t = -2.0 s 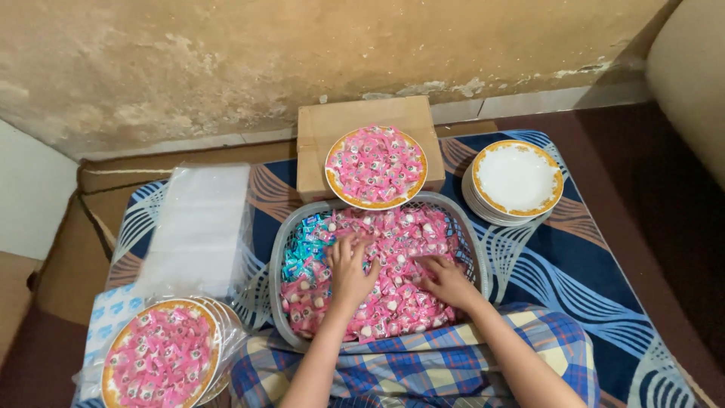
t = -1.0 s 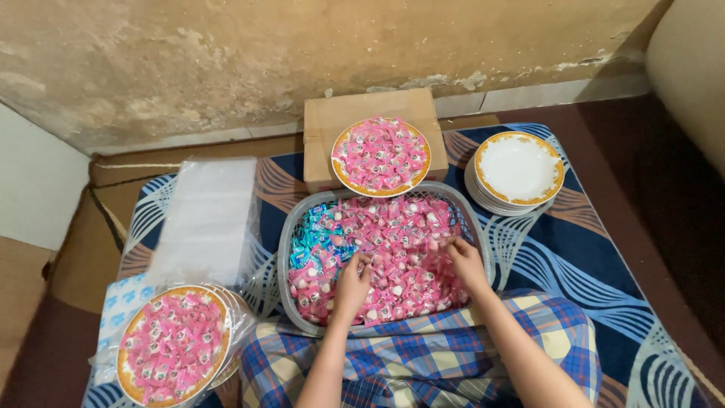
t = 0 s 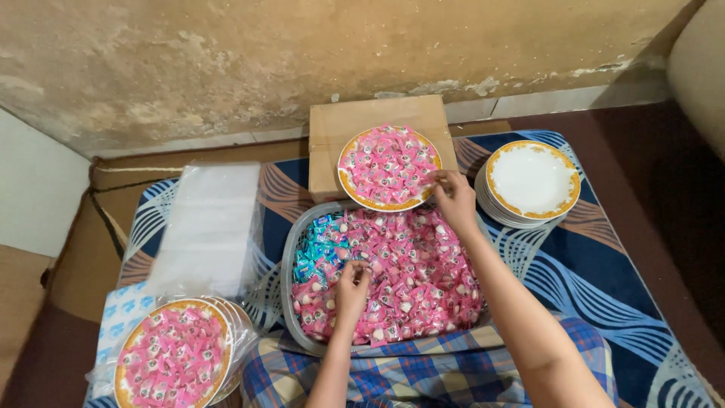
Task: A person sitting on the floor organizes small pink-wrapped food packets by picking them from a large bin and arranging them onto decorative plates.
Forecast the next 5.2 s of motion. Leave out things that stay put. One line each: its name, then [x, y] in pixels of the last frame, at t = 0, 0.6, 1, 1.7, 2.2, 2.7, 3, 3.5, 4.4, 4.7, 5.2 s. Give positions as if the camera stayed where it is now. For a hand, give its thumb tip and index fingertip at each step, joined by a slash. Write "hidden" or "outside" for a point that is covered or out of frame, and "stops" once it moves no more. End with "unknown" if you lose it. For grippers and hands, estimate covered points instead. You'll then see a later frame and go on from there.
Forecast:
small pink packet: [365, 270] [390, 171] hidden hidden hidden hidden hidden hidden hidden hidden hidden
small pink packet: hidden hidden hidden [429, 283] [438, 248] [434, 187] [424, 193] hidden hidden hidden hidden
small pink packet: hidden hidden hidden hidden [362, 281] [365, 280] [364, 281] [369, 188] hidden hidden hidden
left hand: [367, 273]/[368, 266] [398, 178]/[398, 168] [410, 206]/[415, 194] [395, 305]/[397, 283] [370, 287]/[366, 271] [372, 289]/[370, 277] [370, 292]/[360, 267] [377, 197]/[376, 181] [369, 253]/[359, 231] [388, 315]/[389, 295] [364, 311]/[374, 301]
right hand: [433, 186]/[431, 178] [455, 235]/[450, 228] [449, 258]/[447, 248] [430, 296]/[425, 283] [440, 255]/[433, 237] [438, 189]/[441, 180] [413, 212]/[427, 179] [436, 240]/[434, 222] [420, 228]/[430, 203] [418, 312]/[411, 291] [432, 290]/[431, 271]

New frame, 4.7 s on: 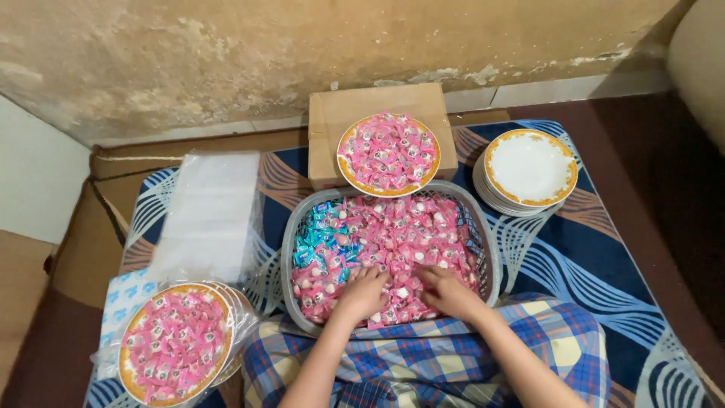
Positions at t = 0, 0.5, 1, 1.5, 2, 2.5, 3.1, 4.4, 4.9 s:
small pink packet: hidden [431, 261] [413, 186] [405, 162] hidden hidden hidden hidden hidden
small pink packet: hidden hidden [352, 269] [345, 238] [360, 151] hidden hidden hidden hidden
left hand: [388, 297]/[390, 278] [365, 293]/[375, 283] [352, 273]/[357, 270] [353, 242]/[355, 237] [361, 156]/[365, 148] [342, 153]/[340, 137] [343, 153]/[349, 143] [369, 166]/[375, 148] [383, 174]/[384, 157]
right hand: [417, 293]/[411, 274] [432, 272]/[430, 253] [409, 189]/[414, 175] [406, 173]/[400, 160] [425, 200]/[422, 187] [431, 165]/[444, 150] [425, 172]/[436, 157] [428, 179]/[440, 163] [433, 182]/[445, 166]

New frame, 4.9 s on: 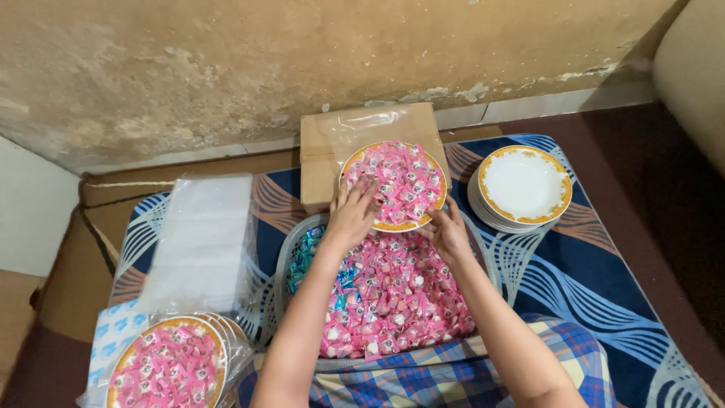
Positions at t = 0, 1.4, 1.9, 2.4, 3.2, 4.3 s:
gold-rimmed plate of pink packets: [393, 187] [390, 185] [392, 179] [386, 176] stops
left hand: [378, 203]/[378, 184] [339, 179]/[343, 178] [342, 196]/[344, 192] [368, 217]/[352, 198] [366, 200]/[350, 186] [374, 215]/[379, 195]
right hand: [428, 208]/[441, 190] [430, 200]/[443, 168] [422, 196]/[449, 174] [413, 203]/[437, 191] [404, 185]/[432, 175] [394, 199]/[403, 197]

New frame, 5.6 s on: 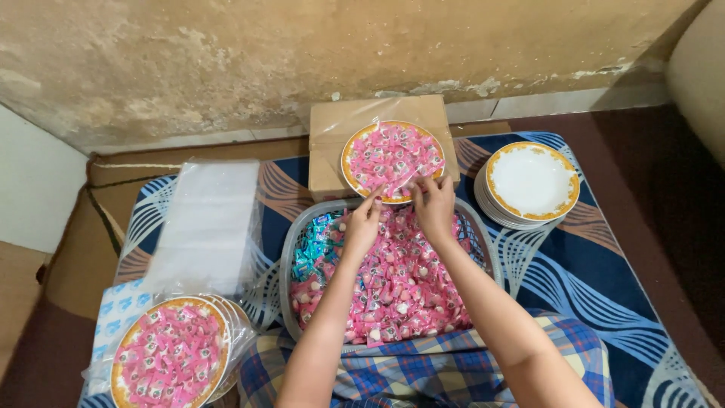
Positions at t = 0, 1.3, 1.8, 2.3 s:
left hand: [380, 199]/[386, 185] [381, 200]/[388, 184] [383, 209]/[376, 204] [382, 213]/[383, 212]
right hand: [409, 186]/[415, 184] [411, 178]/[418, 169] [423, 179]/[431, 180] [413, 186]/[428, 168]

